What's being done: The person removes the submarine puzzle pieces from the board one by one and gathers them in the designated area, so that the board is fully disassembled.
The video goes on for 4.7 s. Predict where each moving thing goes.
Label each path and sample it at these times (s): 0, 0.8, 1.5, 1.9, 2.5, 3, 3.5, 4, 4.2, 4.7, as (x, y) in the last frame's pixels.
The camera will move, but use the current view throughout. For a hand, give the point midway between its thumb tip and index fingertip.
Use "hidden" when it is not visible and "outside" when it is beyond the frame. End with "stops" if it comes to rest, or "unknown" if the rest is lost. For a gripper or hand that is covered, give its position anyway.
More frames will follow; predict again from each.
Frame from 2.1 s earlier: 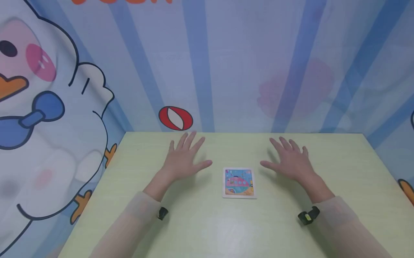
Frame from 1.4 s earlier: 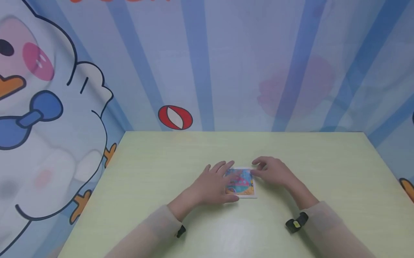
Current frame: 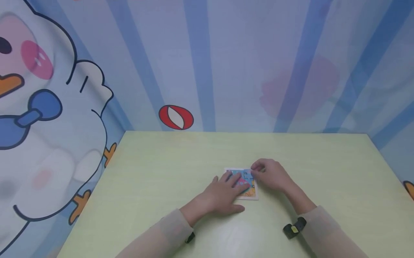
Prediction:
blue corner puzzle piece with pink spot: (249, 173) (278, 172) (298, 175) stops
right hand: (248, 167) (275, 164) (293, 169) (293, 169) (284, 167) (261, 167) (244, 170) stops

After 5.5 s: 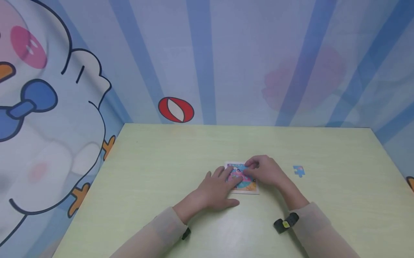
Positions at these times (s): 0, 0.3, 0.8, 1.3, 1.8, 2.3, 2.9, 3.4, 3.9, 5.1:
blue edge puzzle piece: (241, 167) (241, 167) (242, 167) (254, 167) (276, 165) (281, 169) stops
right hand: (241, 166) (240, 167) (241, 166) (252, 161) (273, 161) (276, 163) (276, 163) (277, 162) (270, 161) (233, 168)

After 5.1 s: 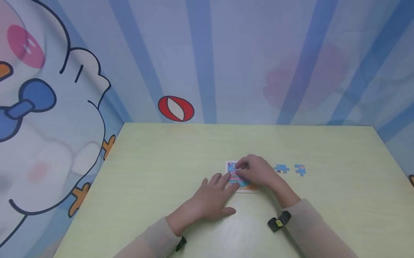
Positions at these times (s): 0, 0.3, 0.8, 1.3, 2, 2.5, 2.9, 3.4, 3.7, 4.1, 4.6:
blue and purple corner puzzle piece: (232, 167) (232, 167) (232, 167) (238, 166) (262, 166) (264, 167) (264, 167) hidden hidden hidden hidden
right hand: (234, 167) (234, 167) (234, 167) (239, 166) (260, 166) (263, 167) (263, 166) (254, 170) (250, 172) stops

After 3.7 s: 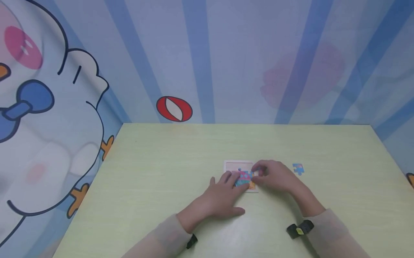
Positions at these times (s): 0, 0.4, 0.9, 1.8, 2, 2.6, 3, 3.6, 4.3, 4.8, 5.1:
pink and blue puzzle piece with yellow tip: (248, 176) (249, 176) (249, 175) (255, 173) (267, 173) (296, 182) (302, 184) stops
right hand: (248, 172) (248, 173) (248, 173) (254, 167) (266, 167) (292, 175) (296, 177) (294, 176) (259, 172) (240, 169) (238, 169)

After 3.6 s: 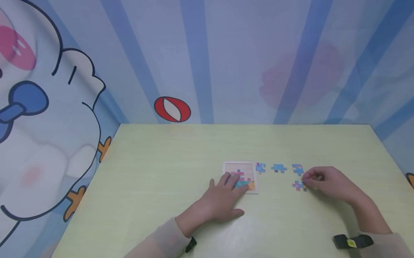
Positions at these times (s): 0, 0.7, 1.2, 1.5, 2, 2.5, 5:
pink center puzzle piece: (241, 176) (241, 176) (241, 176) (241, 176) (238, 177) (239, 177) (278, 181)
right hand: (294, 177) (258, 173) (239, 170) (238, 170) (238, 171) (238, 171) (273, 173)

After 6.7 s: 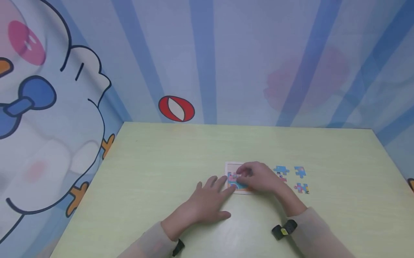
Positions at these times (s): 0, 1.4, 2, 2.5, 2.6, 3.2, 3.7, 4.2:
pink and blue edge puzzle piece: (232, 177) (233, 176) (255, 178) (267, 182) stops
right hand: (235, 173) (234, 170) (254, 171) (265, 175) (265, 175) (260, 175) (249, 179) (248, 180)

